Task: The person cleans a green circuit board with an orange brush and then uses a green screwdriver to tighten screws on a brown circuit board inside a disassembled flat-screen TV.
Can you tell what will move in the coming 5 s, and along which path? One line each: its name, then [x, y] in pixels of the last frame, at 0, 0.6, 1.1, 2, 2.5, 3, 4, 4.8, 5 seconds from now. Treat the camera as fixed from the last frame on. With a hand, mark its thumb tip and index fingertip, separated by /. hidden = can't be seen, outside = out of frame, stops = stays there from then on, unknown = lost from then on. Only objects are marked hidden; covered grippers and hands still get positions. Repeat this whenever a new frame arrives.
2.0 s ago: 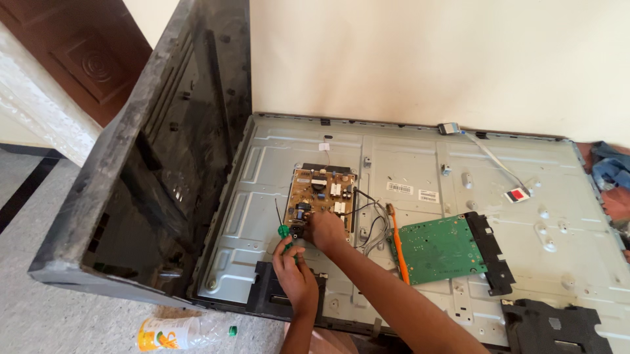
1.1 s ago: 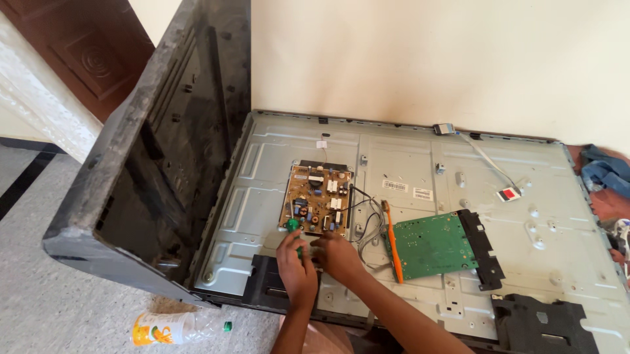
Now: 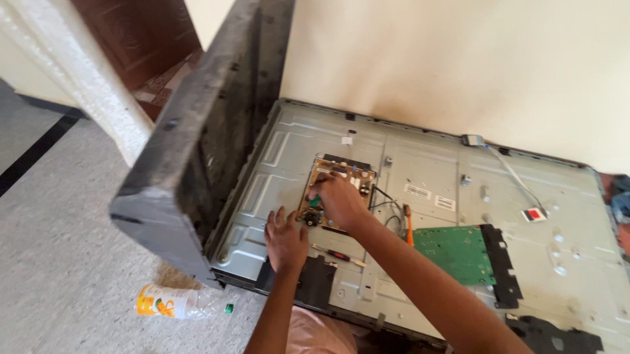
green-handled screwdriver: [315, 202] [308, 199] [304, 201] [303, 197] [297, 196] [304, 201] [305, 188] [300, 193] [286, 186]
left hand: [303, 228]/[294, 212] [299, 230]/[296, 212] [298, 230]/[297, 213] [310, 206]/[303, 189] [309, 197]/[300, 189] [313, 200]/[306, 192] [312, 200]/[303, 189] [308, 196]/[298, 181] [296, 184]/[287, 172]
right hand: [322, 202]/[313, 198] [315, 197]/[306, 195] [310, 196]/[301, 194] [309, 202]/[303, 197] [300, 194]/[304, 191] [308, 195]/[303, 186] [304, 188]/[307, 183] [300, 193]/[294, 178] [299, 174]/[299, 160]

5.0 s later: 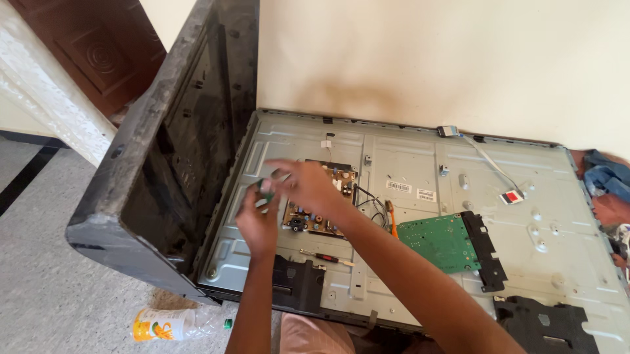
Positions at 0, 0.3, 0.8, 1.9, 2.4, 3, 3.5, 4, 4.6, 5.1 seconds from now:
green-handled screwdriver: [265, 197] [248, 220] [245, 218] [282, 197] [281, 196] [282, 196] [282, 196] [283, 197] stops
left hand: [275, 193]/[265, 183] [260, 211]/[250, 207] [256, 215]/[251, 207] [286, 217]/[284, 212] stops
right hand: [274, 184]/[274, 170] [294, 214]/[299, 213] [288, 218]/[290, 214] [278, 199]/[281, 185] [276, 198]/[280, 184] [275, 199]/[280, 184] [276, 200]/[280, 184] [278, 201]/[281, 186] [275, 203]/[277, 192] [275, 205]/[273, 198]

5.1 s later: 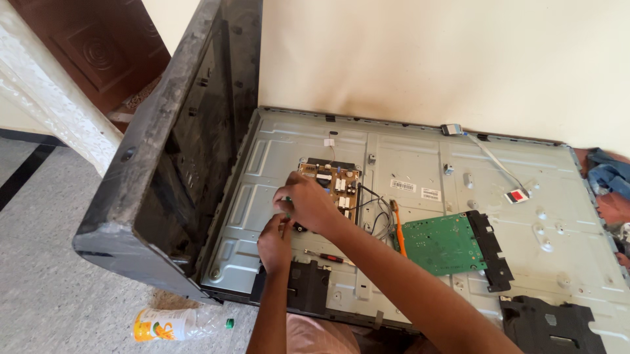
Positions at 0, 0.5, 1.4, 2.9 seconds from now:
left hand: [292, 222]/[287, 217] [287, 221]/[284, 212] [289, 222]/[288, 214] [289, 214]/[277, 197]
right hand: [279, 208]/[277, 200] [280, 197]/[278, 179] [283, 202]/[278, 187] [288, 201]/[276, 191]

